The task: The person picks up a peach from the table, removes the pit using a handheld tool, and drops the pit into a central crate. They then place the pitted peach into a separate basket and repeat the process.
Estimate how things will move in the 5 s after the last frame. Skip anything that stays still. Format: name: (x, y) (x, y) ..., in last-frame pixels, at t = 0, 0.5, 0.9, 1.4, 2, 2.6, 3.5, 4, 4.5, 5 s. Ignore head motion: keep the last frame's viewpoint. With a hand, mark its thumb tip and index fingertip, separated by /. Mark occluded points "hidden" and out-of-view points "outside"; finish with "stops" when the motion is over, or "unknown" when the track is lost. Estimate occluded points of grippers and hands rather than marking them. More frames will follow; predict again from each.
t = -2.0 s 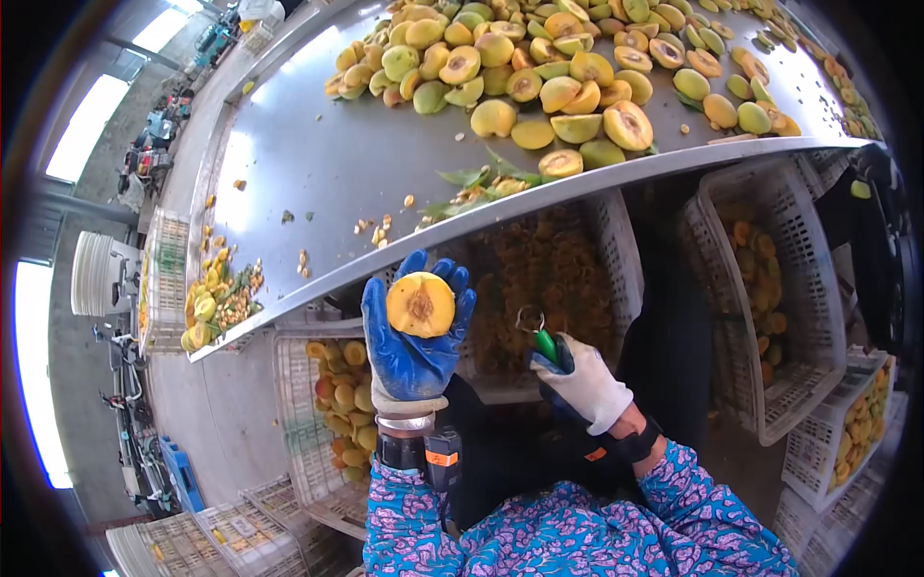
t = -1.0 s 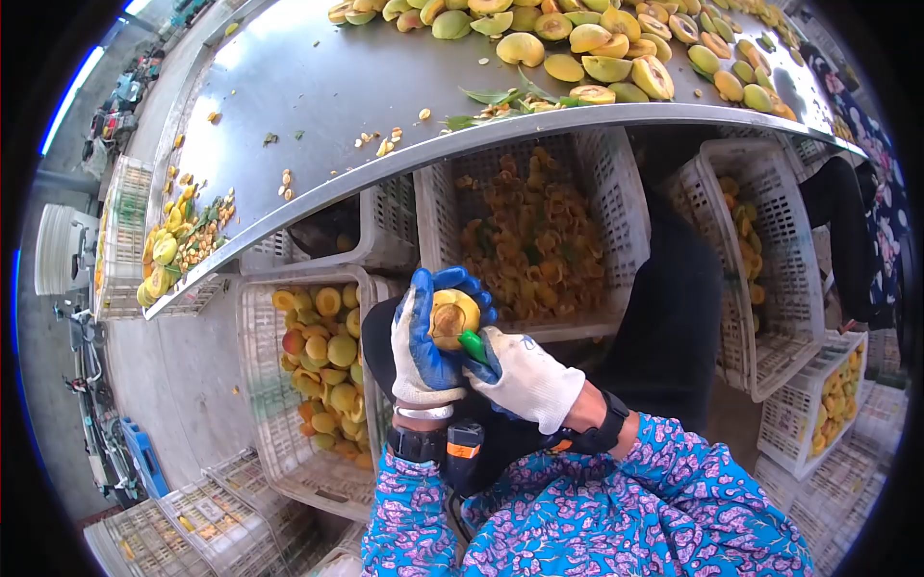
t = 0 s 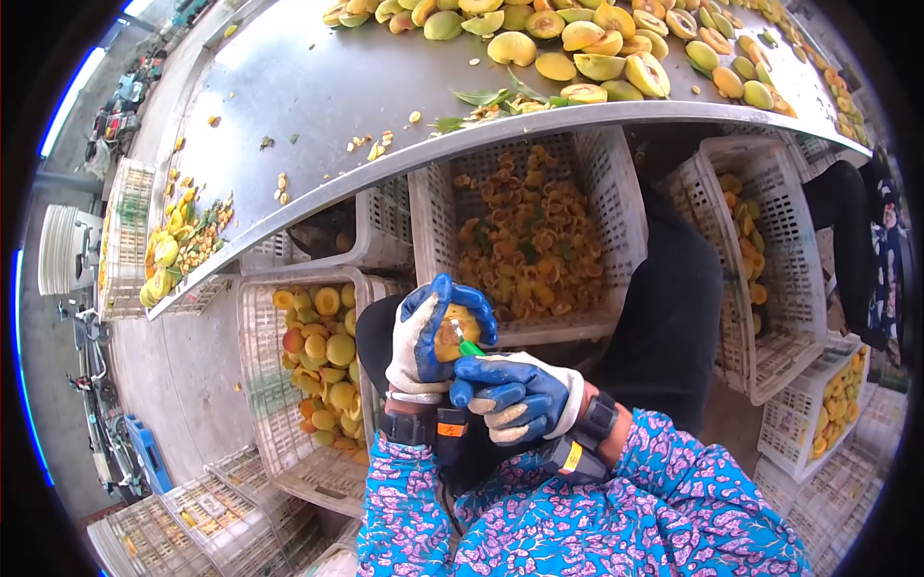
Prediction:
green-handled pitting tool: (469, 348) (475, 343) (478, 348) (521, 313) (557, 307) (561, 297) (555, 295) (550, 271) (446, 325) (445, 324)
yellow peach half: (458, 332) (460, 327) (462, 329) (467, 309) (290, 352) hidden hidden hidden hidden hidden
yellow peach half: (556, 66) (556, 66) (556, 66) (556, 66) (556, 66) (553, 57) (527, 45) (407, 201) (416, 300) (418, 298)
left hand: (440, 281)/(475, 301) (447, 279)/(479, 292) (451, 276)/(484, 296) (448, 256)/(476, 267) (264, 278)/(254, 260) (562, 69)/(549, 47) (541, 57)/(517, 31) (355, 164)/(416, 141) (361, 272)/(415, 251) (369, 276)/(418, 262)
right hand: (474, 360)/(463, 396) (474, 352)/(474, 388) (473, 361)/(481, 395) (524, 329)/(539, 320) (558, 319)/(566, 318) (560, 309)/(569, 307) (554, 303)/(564, 305) (541, 295)/(549, 289) (445, 353)/(466, 328) (443, 351)/(462, 329)

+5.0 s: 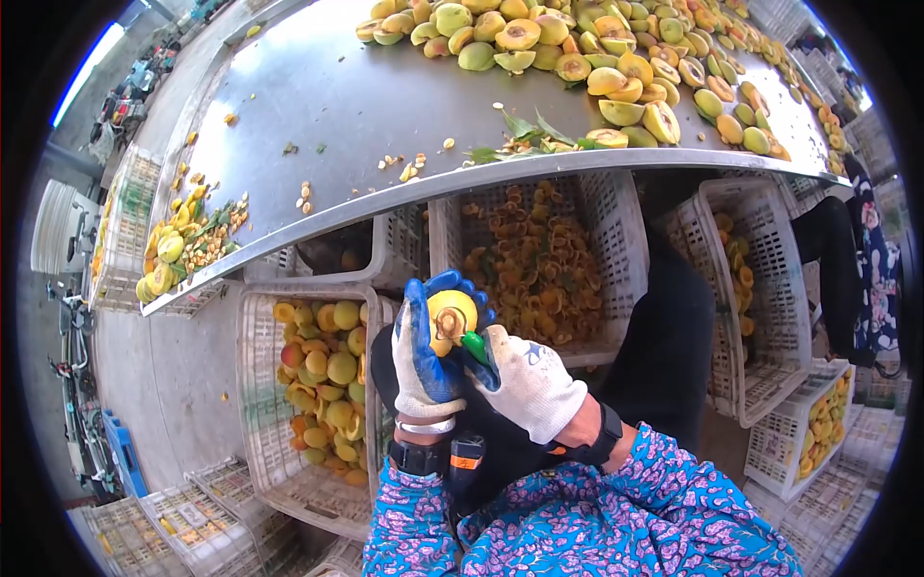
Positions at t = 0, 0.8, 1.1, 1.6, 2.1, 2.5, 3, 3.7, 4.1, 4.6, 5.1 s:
green-handled pitting tool: (472, 345) (462, 339) (462, 337) (486, 346) (501, 357) (487, 361) (493, 365) (515, 342) (532, 345) (561, 328) (590, 330)
yellow peach half: (450, 317) (449, 307) (449, 307) (475, 323) (486, 336) (476, 342) (481, 345) (499, 327) (514, 331) (422, 321) hidden
left hand: (408, 292)/(454, 283) (404, 288)/(441, 279) (409, 290)/(441, 280) (452, 289)/(477, 297) (486, 293)/(501, 305) (465, 295)/(496, 314) (481, 294)/(503, 320) (483, 280)/(517, 293) (523, 286)/(532, 303) (398, 288)/(422, 278) (632, 120)/(615, 92)
right hand: (470, 370)/(488, 350) (451, 363)/(476, 347) (452, 360)/(478, 346) (476, 373)/(476, 369) (493, 377)/(493, 388) (485, 383)/(476, 405) (493, 382)/(489, 409) (517, 354)/(513, 379) (531, 357)/(527, 376) (555, 347)/(564, 341) (584, 343)/(589, 355)

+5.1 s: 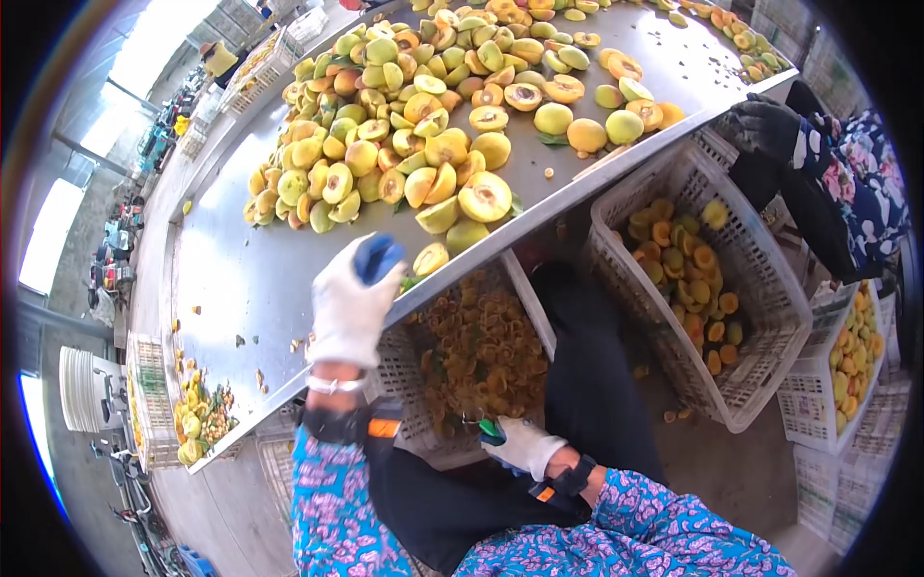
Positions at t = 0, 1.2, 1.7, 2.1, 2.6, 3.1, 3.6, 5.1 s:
green-handled pitting tool: (488, 428) (383, 463) (395, 479) (415, 473) (412, 470) (406, 477) (405, 490) (394, 498)
greenish-yellow peach half: (439, 215) (366, 453) (376, 467) (396, 464) (395, 456) (390, 460) (400, 471) (399, 480)
peach pit: hidden (359, 460) (365, 474) (383, 470) (384, 463) hidden hidden hidden
left hand: (397, 268)/(379, 244) (325, 445)/(351, 428) (331, 451)/(361, 444) (359, 444)/(388, 444) (360, 440)/(386, 435) (358, 446)/(381, 442) (370, 449)/(395, 453) (372, 459)/(397, 465)
right hand: (482, 443)/(495, 449) (382, 486)/(380, 464) (400, 496)/(407, 475) (422, 485)/(431, 471) (413, 485)/(422, 478) (400, 496)/(406, 495) (398, 507)/(406, 511) (399, 508)/(399, 529)

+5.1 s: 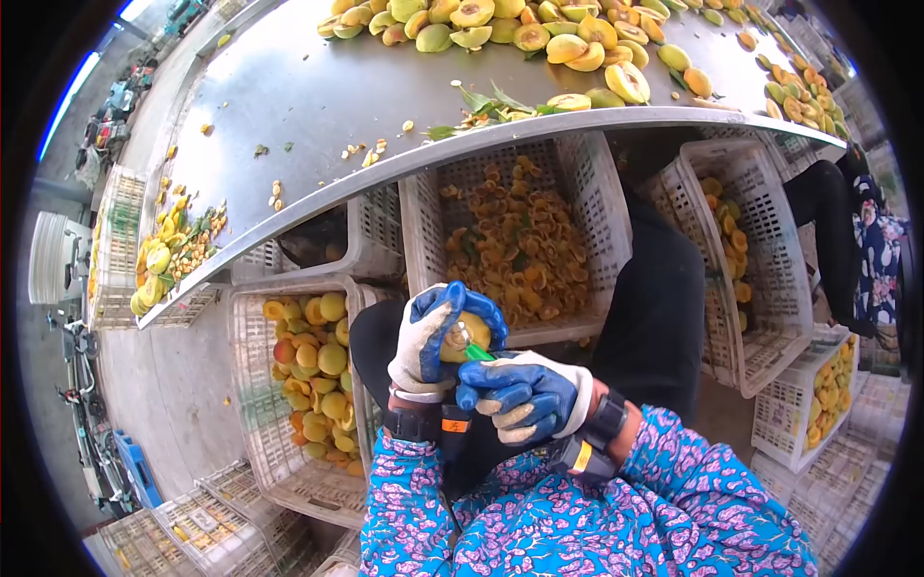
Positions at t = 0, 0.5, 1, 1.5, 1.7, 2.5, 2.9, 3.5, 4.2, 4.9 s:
green-handled pitting tool: (476, 352) (486, 348) (474, 335) (461, 334) (475, 333) (531, 301) (534, 305) (559, 299) (559, 299) (461, 322)
greenish-yellow peach half: (465, 336) (471, 325) (467, 318) (455, 313) (471, 312) (385, 309) hidden hidden hidden hidden
orange-yellow peach half: (566, 48) (566, 48) (566, 48) (566, 48) (566, 48) (566, 48) (566, 48) (566, 48) (515, 52) (431, 303)
left hand: (458, 289)/(485, 308) (448, 281)/(492, 289) (449, 283)/(481, 289) (433, 279)/(463, 280) (449, 281)/(474, 281) (336, 284)/(378, 267) (365, 303)/(343, 282) (602, 149)/(588, 121) (539, 24)/(542, 27) (382, 261)/(434, 255)
right hand: (478, 368)/(472, 401) (483, 367)/(478, 397) (476, 350)/(468, 382) (475, 353)/(454, 363) (485, 350)/(471, 364) (533, 318)/(545, 313) (537, 317)/(552, 313) (561, 311)/(567, 315) (558, 310)/(567, 311) (464, 347)/(480, 322)

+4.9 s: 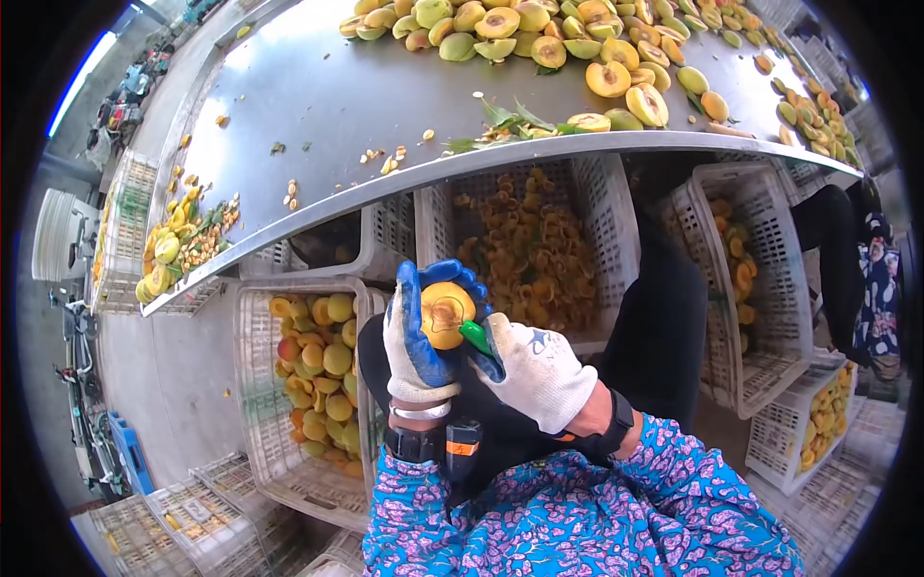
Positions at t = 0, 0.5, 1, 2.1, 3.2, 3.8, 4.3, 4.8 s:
green-handled pitting tool: (474, 335) (467, 346) (476, 343) (502, 362) (523, 336) (501, 346) (544, 326) (537, 331)
orange-yellow peach half: (445, 314) (449, 326) (461, 323) (485, 341) (474, 322) (478, 328) (470, 319) (309, 369)
peach pit: (443, 314) (444, 328) (457, 325) hidden (510, 309) hidden hidden hidden
left hand: (401, 272)/(452, 269) (413, 283)/(455, 292) (438, 276)/(470, 289) (491, 292)/(509, 313) (457, 267)/(487, 286) (450, 272)/(490, 289) (447, 267)/(480, 285) (288, 332)/(307, 328)
right hand: (475, 359)/(491, 336) (470, 366)/(487, 352) (476, 362)/(495, 350) (490, 383)/(493, 395) (523, 356)/(533, 354) (517, 364)/(520, 355) (559, 346)/(558, 337) (549, 344)/(548, 340)

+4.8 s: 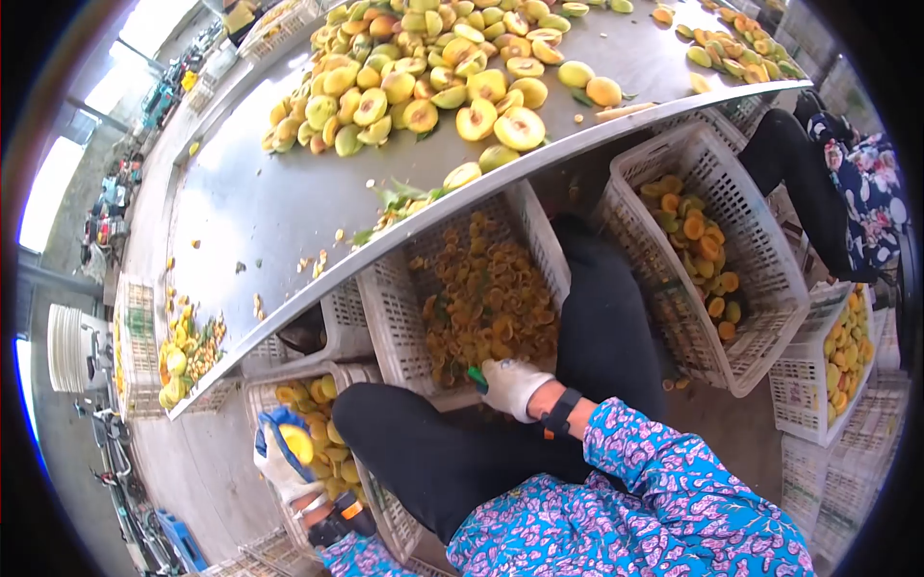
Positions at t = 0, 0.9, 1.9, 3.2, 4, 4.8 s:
green-handled pitting tool: (476, 376) (487, 368) (415, 384) (410, 412) (414, 415) (404, 424)
yellow peach half: (462, 176) (452, 181) (367, 387) (385, 398) (396, 400) (392, 409)
left hand: (270, 419)/(285, 413) (455, 184)/(456, 168) (322, 373)/(348, 356) (342, 370)/(388, 377) (357, 365)/(398, 377) (353, 371)/(394, 385)
right hand: (489, 386)/(491, 381) (490, 377)/(499, 373) (413, 408)/(429, 390) (416, 427)/(425, 419) (410, 439)/(419, 444) (408, 435)/(407, 459)

